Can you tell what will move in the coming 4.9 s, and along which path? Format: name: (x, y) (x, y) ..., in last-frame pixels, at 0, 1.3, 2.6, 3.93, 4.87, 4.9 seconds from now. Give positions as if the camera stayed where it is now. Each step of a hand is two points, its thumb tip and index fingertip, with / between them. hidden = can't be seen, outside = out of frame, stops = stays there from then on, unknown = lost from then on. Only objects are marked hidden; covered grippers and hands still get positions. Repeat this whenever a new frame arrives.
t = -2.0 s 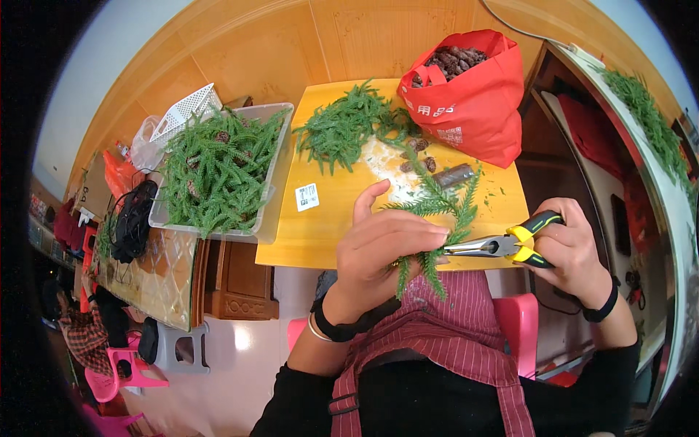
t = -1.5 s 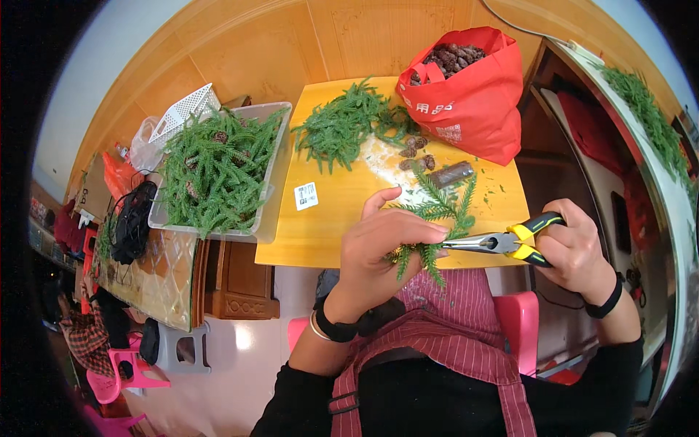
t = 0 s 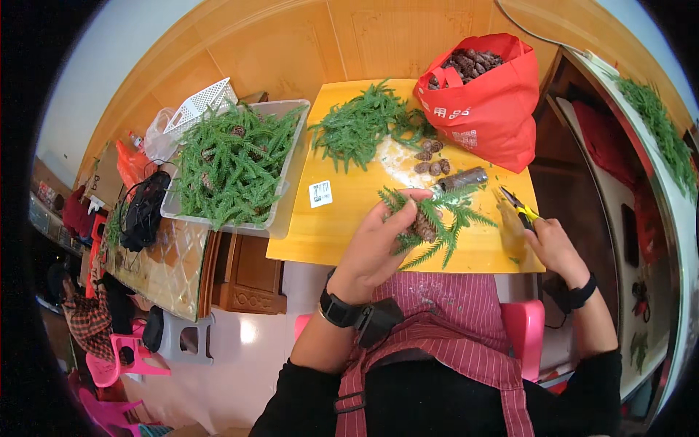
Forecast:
yellow and black needle-nose pliers: (523, 211) (508, 208) stops
green pine sprig with pine cone: (433, 222) (321, 166) (197, 166) hidden hidden hidden
clump of green pine sprigs: hidden hidden hidden (359, 138) (373, 152) (373, 156)
left hand: (413, 209)/(424, 194) (317, 163)/(304, 127) (181, 159)/(177, 153) (350, 148)/(344, 138) (329, 98)/(337, 100) (324, 95)/(331, 96)
right hand: (527, 232)/(535, 233) (497, 238)/(486, 200) (518, 244)/(509, 210) (536, 234)/(526, 201) (513, 236)/(503, 205) (511, 235)/(502, 206)

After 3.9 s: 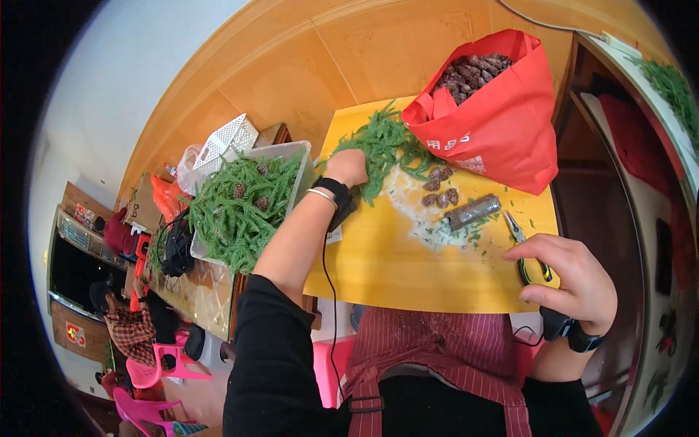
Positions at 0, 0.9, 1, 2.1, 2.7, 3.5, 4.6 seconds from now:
green branched pine sprig: hidden (337, 126) (327, 116) (447, 262) (423, 253) (429, 255) (431, 255)
clump of green pine sprigs: (374, 166) (372, 192) (370, 198) (357, 212) stops
left hand: (362, 180)/(356, 170) (314, 149)/(322, 150) (307, 150)/(314, 149) (440, 252)/(446, 218) (439, 250)/(442, 233) (449, 261)/(434, 250) (448, 256)/(439, 230)
right hand: (522, 300)/(518, 256) (495, 299)/(493, 260) (494, 298)/(491, 261) (448, 260)/(434, 256) (460, 248)/(453, 231) (453, 246)/(459, 235) (456, 232)/(453, 221)

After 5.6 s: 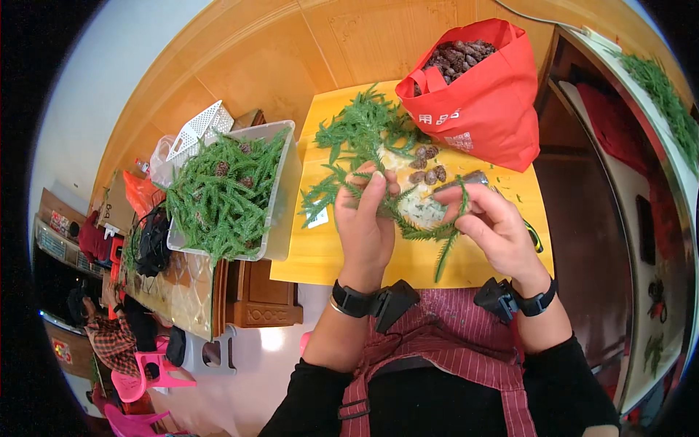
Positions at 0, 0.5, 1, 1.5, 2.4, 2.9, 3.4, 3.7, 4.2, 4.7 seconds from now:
green branched pine sprig: (415, 224) (428, 221) (426, 215) (434, 216) (452, 221) (458, 221) (456, 221) (457, 219) (450, 220) (445, 222)
left hand: (380, 178)/(372, 168) (419, 204)/(414, 190) (392, 188)/(380, 181) (420, 202)/(413, 188) (450, 227)/(433, 213) (453, 225)/(434, 217) (447, 218)/(441, 205) (444, 214)/(439, 206) (435, 208)/(433, 202) (431, 207)/(426, 199)
right hand: (461, 221)/(441, 197) (468, 219)/(446, 195) (479, 188)/(462, 170) (473, 203)/(455, 179) (468, 219)/(459, 190) (469, 219)/(465, 195) (466, 220)/(464, 198) (466, 218)/(464, 194) (463, 214)/(467, 212) (463, 208)/(453, 209)

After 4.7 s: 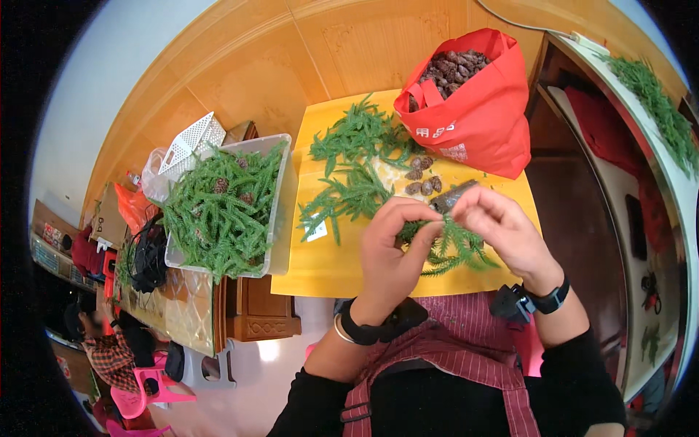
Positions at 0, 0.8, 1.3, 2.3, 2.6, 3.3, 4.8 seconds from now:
green branched pine sprig: (448, 235) (425, 208) (416, 202) (421, 198) (422, 199) (416, 192) (420, 205)
left hand: (434, 222)/(429, 214) (416, 198)/(415, 192) (411, 191)/(411, 186) (411, 206)/(407, 201) (411, 207)/(408, 202) (403, 195)/(402, 188) (411, 201)/(408, 196)
right hand: (465, 222)/(455, 223) (430, 212)/(447, 201) (436, 188)/(446, 184) (436, 203)/(432, 198) (432, 199)/(425, 196) (426, 197)/(422, 183) (434, 204)/(446, 194)

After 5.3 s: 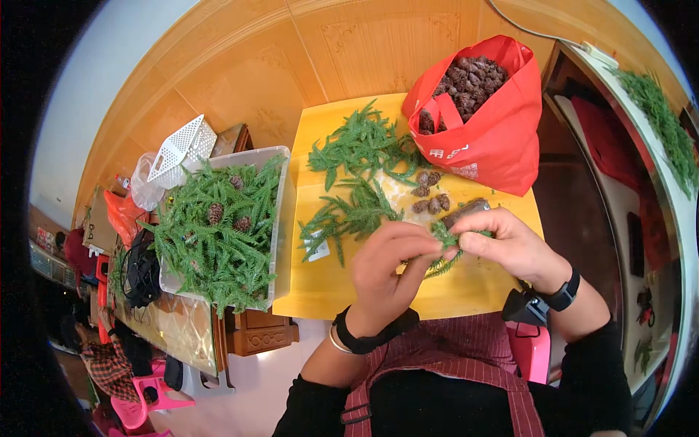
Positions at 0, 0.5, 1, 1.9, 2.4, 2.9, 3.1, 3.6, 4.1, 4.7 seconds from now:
yellow and black needle-nose pliers: hidden hidden hidden (513, 244) (513, 244) (513, 244) (513, 244) (510, 242) (521, 246) (494, 261)
green branched pine sprig: (446, 243) (451, 238) (444, 236) (443, 244) (470, 272) (502, 279) (493, 276) (445, 239) (416, 230) (405, 238)
left hand: (431, 247)/(430, 242) (441, 259)/(438, 256) (429, 233)/(427, 226) (426, 226)/(432, 225) (426, 235)/(441, 201) (468, 281)/(475, 263) (464, 278)/(468, 253) (439, 252)/(433, 241) (408, 247)/(406, 240) (402, 254)/(400, 249)
right hand: (457, 245)/(447, 242) (460, 247)/(452, 240) (458, 240)/(454, 216) (460, 240)/(465, 240) (463, 251)/(450, 226) (478, 257)/(454, 262) (480, 268)/(459, 255) (514, 273)/(518, 243) (517, 281)/(512, 280) (483, 290)/(490, 288)

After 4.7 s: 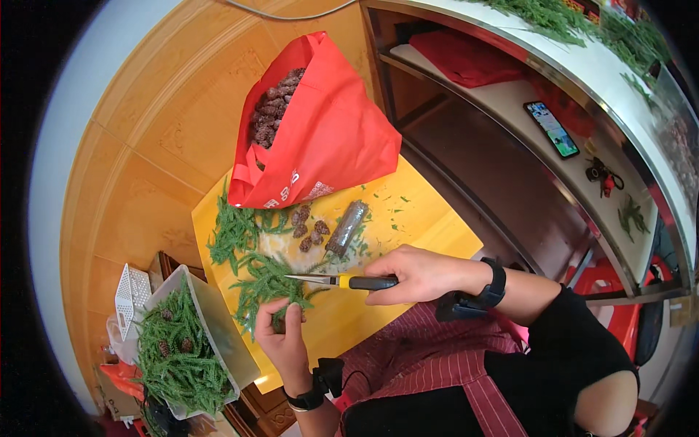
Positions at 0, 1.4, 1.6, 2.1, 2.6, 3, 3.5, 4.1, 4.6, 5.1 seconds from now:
yellow and black needle-nose pliers: (343, 282) (331, 292) (324, 294) (314, 301) (319, 307) (315, 276) (388, 257) (345, 282) stops
green branched pine sprig: (286, 293) (295, 295) (304, 296) (309, 304) (312, 313) (314, 306) (314, 307) (322, 312) (330, 307) (320, 296)
left hand: (292, 307)/(287, 304) (298, 303)/(288, 302) (309, 307)/(301, 306) (314, 306)/(310, 307) (316, 312)/(316, 314) (309, 307)/(311, 308) (283, 306)/(293, 298) (307, 306)/(315, 296) (321, 312)/(323, 297) (319, 307)/(314, 295)
right hand: (371, 301)/(384, 291) (379, 306)/(377, 303) (372, 308)/(366, 306) (359, 316)/(368, 309) (362, 313)/(377, 306) (350, 286)/(359, 284) (420, 266)/(425, 252) (357, 319)/(307, 287) (355, 312)/(316, 294) (339, 314)/(332, 298)

